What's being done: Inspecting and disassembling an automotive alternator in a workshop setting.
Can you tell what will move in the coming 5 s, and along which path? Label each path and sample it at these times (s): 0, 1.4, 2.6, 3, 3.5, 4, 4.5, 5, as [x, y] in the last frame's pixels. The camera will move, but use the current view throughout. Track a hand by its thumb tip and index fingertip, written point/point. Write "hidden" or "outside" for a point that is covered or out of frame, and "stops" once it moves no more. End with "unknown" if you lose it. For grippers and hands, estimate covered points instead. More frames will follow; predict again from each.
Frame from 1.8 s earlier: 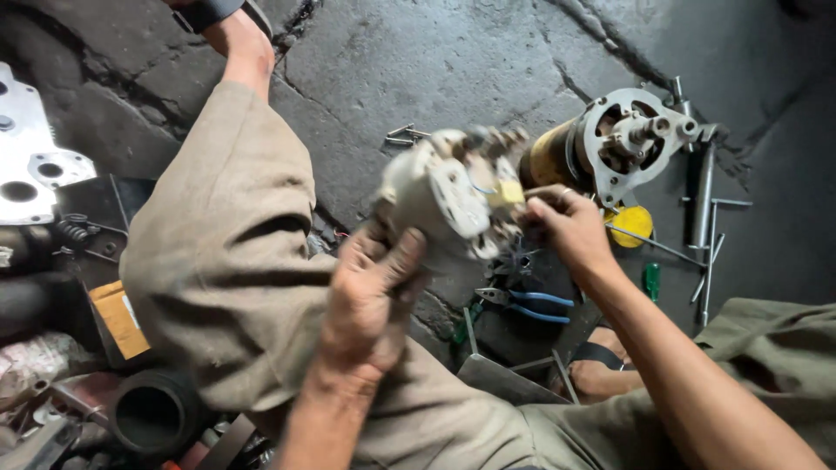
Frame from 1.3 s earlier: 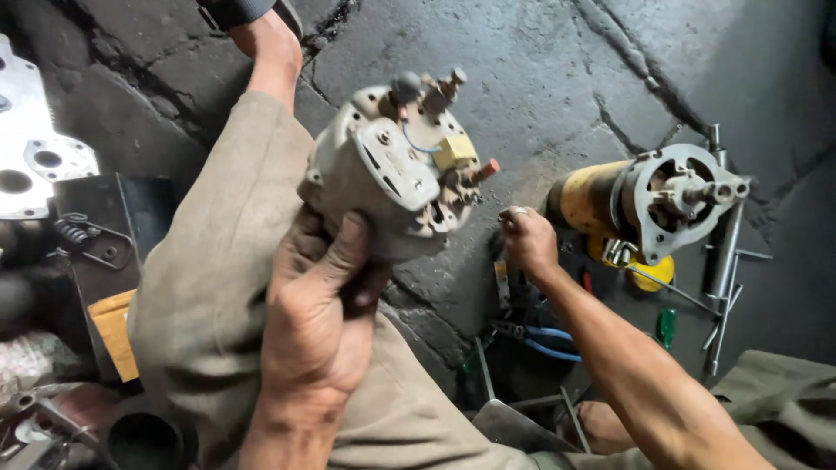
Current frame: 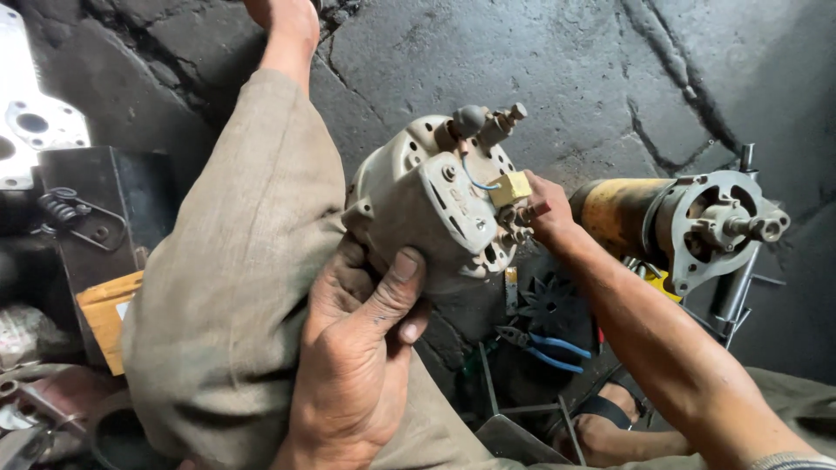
grey alternator rear housing: [434, 198] [463, 252] [456, 250] [452, 247] [450, 248] [460, 247] [470, 232] [474, 230]
left hand: [404, 255]/[410, 247] [458, 279]/[467, 260] [444, 286]/[462, 247] [445, 281]/[465, 241] [443, 281]/[460, 237] [451, 282]/[469, 245] [429, 292]/[438, 230] [406, 295]/[413, 231]
right hand: [509, 196]/[517, 186] [540, 257]/[560, 247] [568, 248]/[580, 236] [557, 253]/[558, 242] [538, 269]/[543, 255] [548, 269]/[545, 256] [547, 251]/[551, 233] [758, 219]/[732, 203]

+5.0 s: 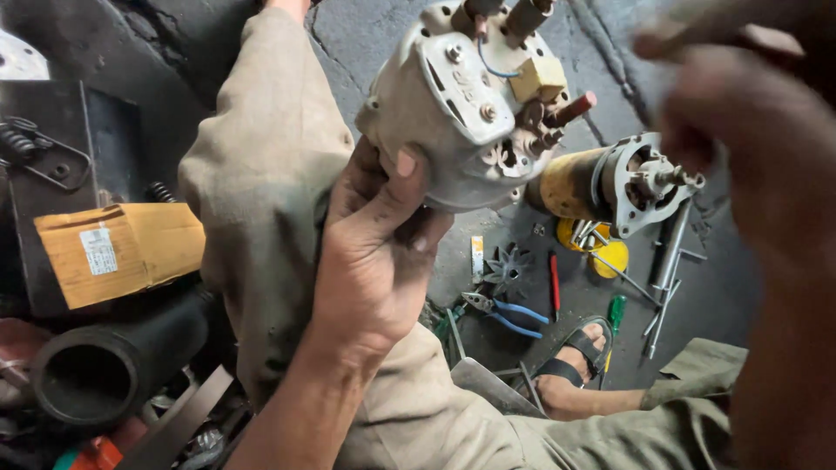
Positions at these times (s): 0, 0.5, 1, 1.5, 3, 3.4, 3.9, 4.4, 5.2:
grey alternator rear housing: [460, 107] [451, 113] [458, 111] [464, 118] [454, 115] [497, 113] [494, 114] [451, 121] [438, 125]
short green-handled screwdriver: [447, 321] [447, 321] [447, 321] [447, 321] [447, 321] [447, 321] [447, 321] [448, 310] [467, 304]
small metal nut: [487, 112] [466, 104] [460, 103] [464, 111] [450, 92] [492, 83] [487, 84] [445, 93] [437, 94]
left hand: [401, 157]/[404, 120] [394, 161]/[387, 135] [399, 153]/[394, 136] [406, 158]/[406, 133] [396, 133]/[411, 117] [439, 123]/[455, 106] [439, 121]/[456, 108] [401, 132]/[409, 116] [390, 136]/[402, 121]
right hand: [674, 89]/[656, 84] [532, 280]/[546, 269] [530, 305]/[524, 296] [544, 276]/[546, 269] [544, 301]/[546, 297] [565, 305]/[567, 305] [467, 330]/[466, 322] [470, 337]/[446, 311] [469, 339]/[458, 312]

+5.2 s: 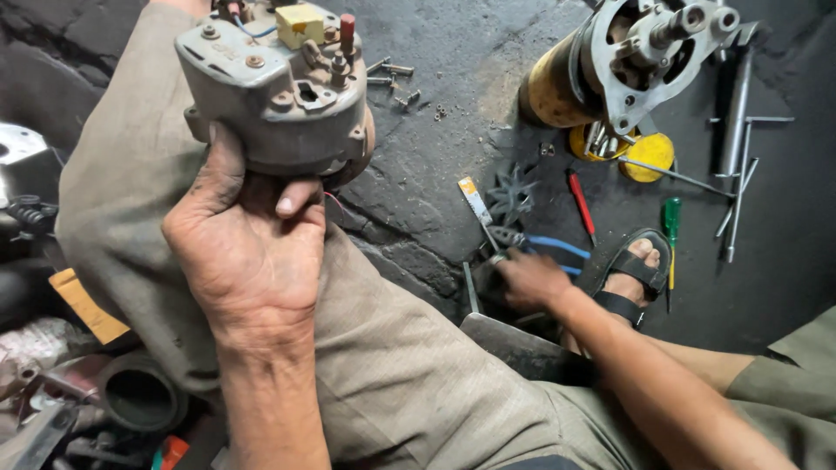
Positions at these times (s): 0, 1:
grey alternator rear housing: [277, 94] [302, 85]
short green-handled screwdriver: [502, 258] [499, 233]
small metal nut: [255, 61] [277, 58]
left hand: [209, 129]/[238, 105] [234, 119]/[253, 90]
right hand: [511, 294]/[494, 269] [549, 204]/[560, 182]

